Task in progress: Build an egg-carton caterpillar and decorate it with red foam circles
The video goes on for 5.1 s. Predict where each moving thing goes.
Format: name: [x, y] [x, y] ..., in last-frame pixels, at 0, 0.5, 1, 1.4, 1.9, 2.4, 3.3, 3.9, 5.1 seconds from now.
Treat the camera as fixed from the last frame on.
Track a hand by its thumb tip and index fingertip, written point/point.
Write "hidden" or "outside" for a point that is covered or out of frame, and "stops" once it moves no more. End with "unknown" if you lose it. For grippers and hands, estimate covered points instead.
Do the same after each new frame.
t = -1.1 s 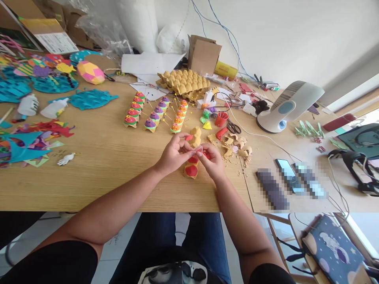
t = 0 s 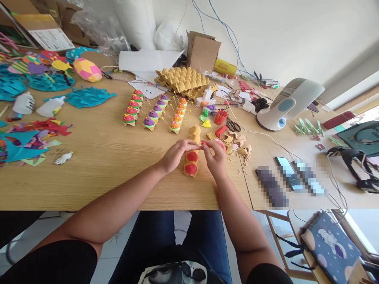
left hand: [186, 139]/[201, 150] [189, 147]/[194, 142] [190, 146]/[194, 140] [195, 145]/[196, 141] [195, 148]/[196, 140] [194, 146]/[194, 145] [195, 148]/[197, 144] [195, 149]/[198, 142] [194, 145]/[196, 140]
right hand: [204, 144]/[200, 142] [204, 143]/[204, 143] [196, 140]/[198, 144] [196, 139]/[197, 145] [195, 143]/[195, 144] [196, 143]/[195, 151] [194, 145]/[195, 152] [195, 144]/[194, 151] [195, 141]/[195, 148]

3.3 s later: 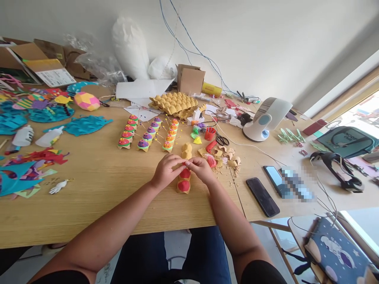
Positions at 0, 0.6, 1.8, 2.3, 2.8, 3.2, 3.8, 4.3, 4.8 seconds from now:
left hand: [186, 164]/[187, 161] [186, 166]/[189, 159] [185, 162]/[186, 157] [183, 161]/[184, 159] [184, 161]/[185, 161] [184, 161]/[185, 161] [184, 161]/[186, 160] [179, 158]/[180, 159] [183, 160]/[182, 150]
right hand: [184, 162]/[186, 168] [186, 162]/[185, 168] [186, 158]/[187, 164] [185, 160]/[187, 162] [187, 161]/[188, 161] [187, 160]/[189, 159] [187, 159]/[185, 157] [186, 161]/[187, 156] [183, 163]/[183, 155]

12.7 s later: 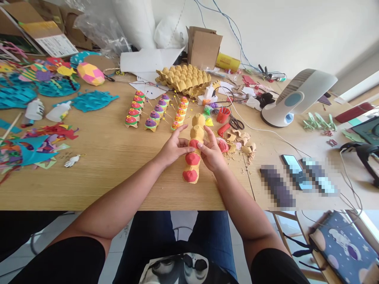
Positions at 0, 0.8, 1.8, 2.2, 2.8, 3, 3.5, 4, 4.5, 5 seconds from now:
left hand: [195, 149]/[186, 125] [191, 141]/[188, 125] [190, 140]/[187, 124] [189, 139]/[186, 125] [189, 137]/[185, 125] [189, 137]/[186, 126] [187, 137]/[188, 127] [189, 138]/[185, 128] [185, 133]/[185, 127] [193, 145]/[186, 123]
right hand: [198, 144]/[204, 127] [199, 142]/[205, 125] [196, 144]/[207, 124] [196, 144]/[206, 124] [197, 143]/[204, 125] [195, 146]/[205, 124] [191, 151]/[204, 122] [191, 150]/[204, 124] [196, 144]/[200, 127] [197, 143]/[202, 126]

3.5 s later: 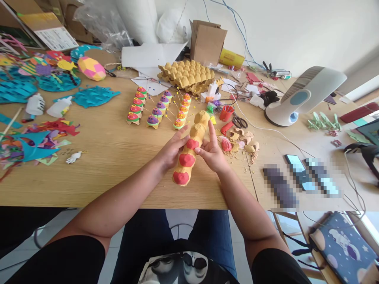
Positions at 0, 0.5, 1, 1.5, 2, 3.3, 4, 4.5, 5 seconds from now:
small red clay piece: [192, 144] [195, 144] [195, 142] stops
left hand: [191, 135]/[191, 124] [193, 136]/[188, 126] [188, 131]/[188, 124] [196, 144]/[190, 121] [196, 144]/[191, 123] [194, 141]/[190, 122] [194, 140]/[190, 120] [192, 137]/[190, 122] [193, 137]/[192, 123]
right hand: [194, 149]/[208, 120] [195, 148]/[207, 122] [200, 143]/[203, 125] [201, 142]/[205, 124] [200, 141]/[206, 124] [199, 144]/[210, 120] [196, 147]/[208, 121] [200, 145]/[208, 121] [203, 141]/[209, 121]

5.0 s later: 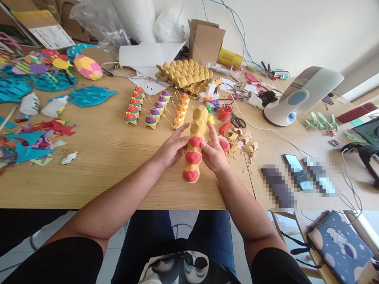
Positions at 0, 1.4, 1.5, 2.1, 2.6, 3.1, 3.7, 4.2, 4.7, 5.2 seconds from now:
small red clay piece: [196, 142] [196, 149] [195, 148] [195, 148] [197, 149] [197, 148] [193, 151] [196, 150] [196, 148] [195, 146]
left hand: [191, 137]/[190, 123] [194, 143]/[193, 125] [193, 141]/[192, 126] [195, 140]/[191, 127] [196, 143]/[191, 128] [195, 141]/[192, 129] [195, 143]/[193, 130] [195, 142]/[194, 131] [195, 141]/[192, 130] [191, 139]/[190, 127]
right hand: [200, 141]/[207, 121] [199, 142]/[208, 121] [201, 141]/[208, 122] [196, 145]/[211, 121] [199, 143]/[211, 122] [199, 144]/[204, 124] [196, 146]/[201, 125] [199, 142]/[202, 126] [202, 140]/[201, 128] [200, 143]/[204, 125]

